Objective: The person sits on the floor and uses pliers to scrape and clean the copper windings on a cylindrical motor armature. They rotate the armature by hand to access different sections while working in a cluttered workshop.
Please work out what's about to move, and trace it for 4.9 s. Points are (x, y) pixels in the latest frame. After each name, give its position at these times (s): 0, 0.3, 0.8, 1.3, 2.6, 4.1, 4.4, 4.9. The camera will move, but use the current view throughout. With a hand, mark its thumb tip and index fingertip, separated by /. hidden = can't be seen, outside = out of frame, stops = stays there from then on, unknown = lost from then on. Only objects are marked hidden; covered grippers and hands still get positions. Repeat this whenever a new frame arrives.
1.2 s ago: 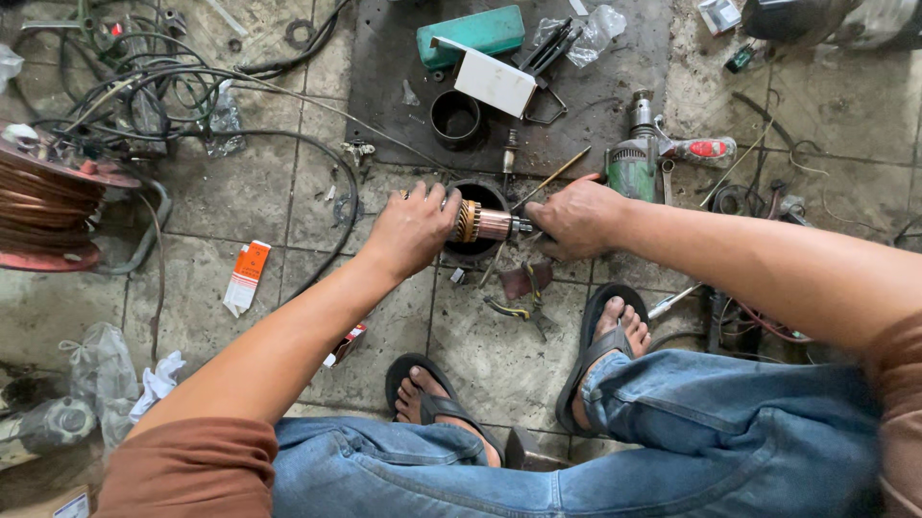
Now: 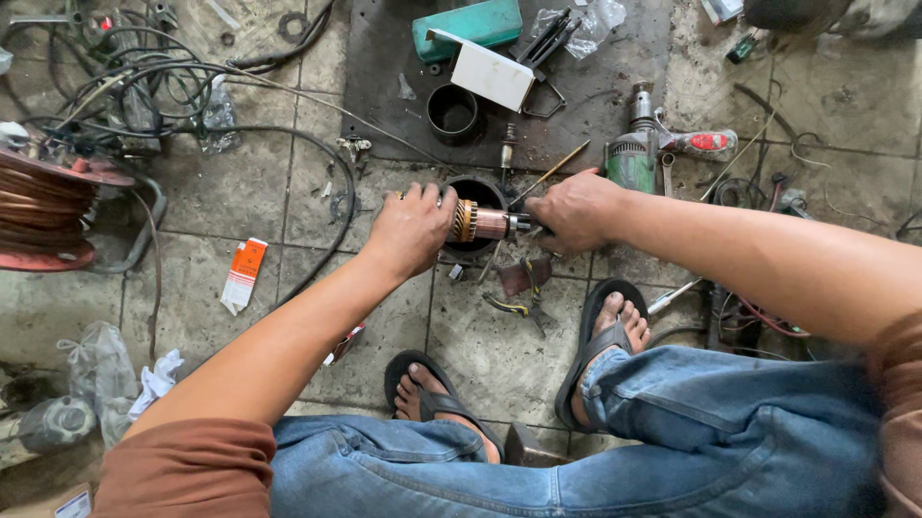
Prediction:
left hand: (434, 228)/(448, 189) (434, 225)/(443, 197) (439, 223)/(441, 199) (437, 228)/(444, 189) (442, 249)/(441, 184) (429, 231)/(448, 188) stops
right hand: (549, 242)/(552, 212) (552, 244)/(550, 211) (542, 256)/(542, 226) (545, 251)/(548, 225) (545, 246)/(550, 215) (547, 247)/(550, 216) (525, 246)/(530, 213) (551, 241)/(557, 214)

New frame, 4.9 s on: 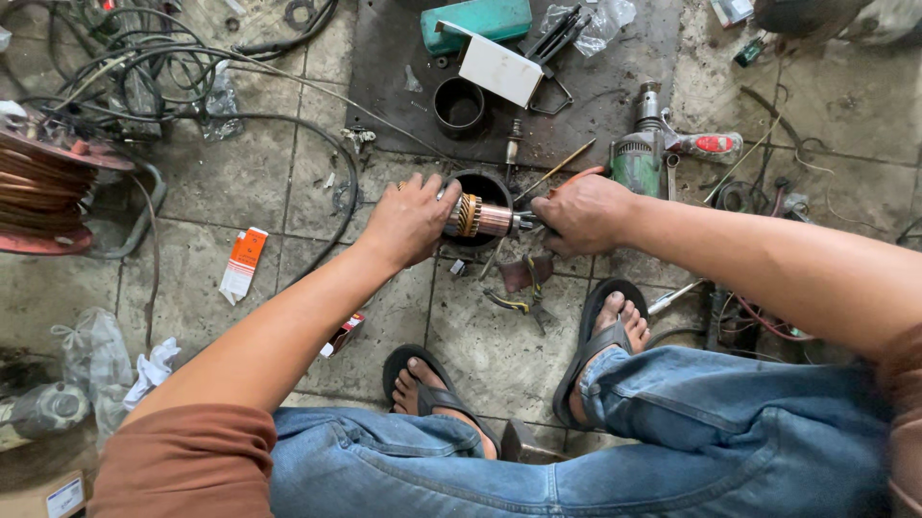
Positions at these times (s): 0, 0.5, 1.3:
right hand: (554, 240)/(561, 212) (529, 241)/(539, 212) (545, 237)/(557, 208)

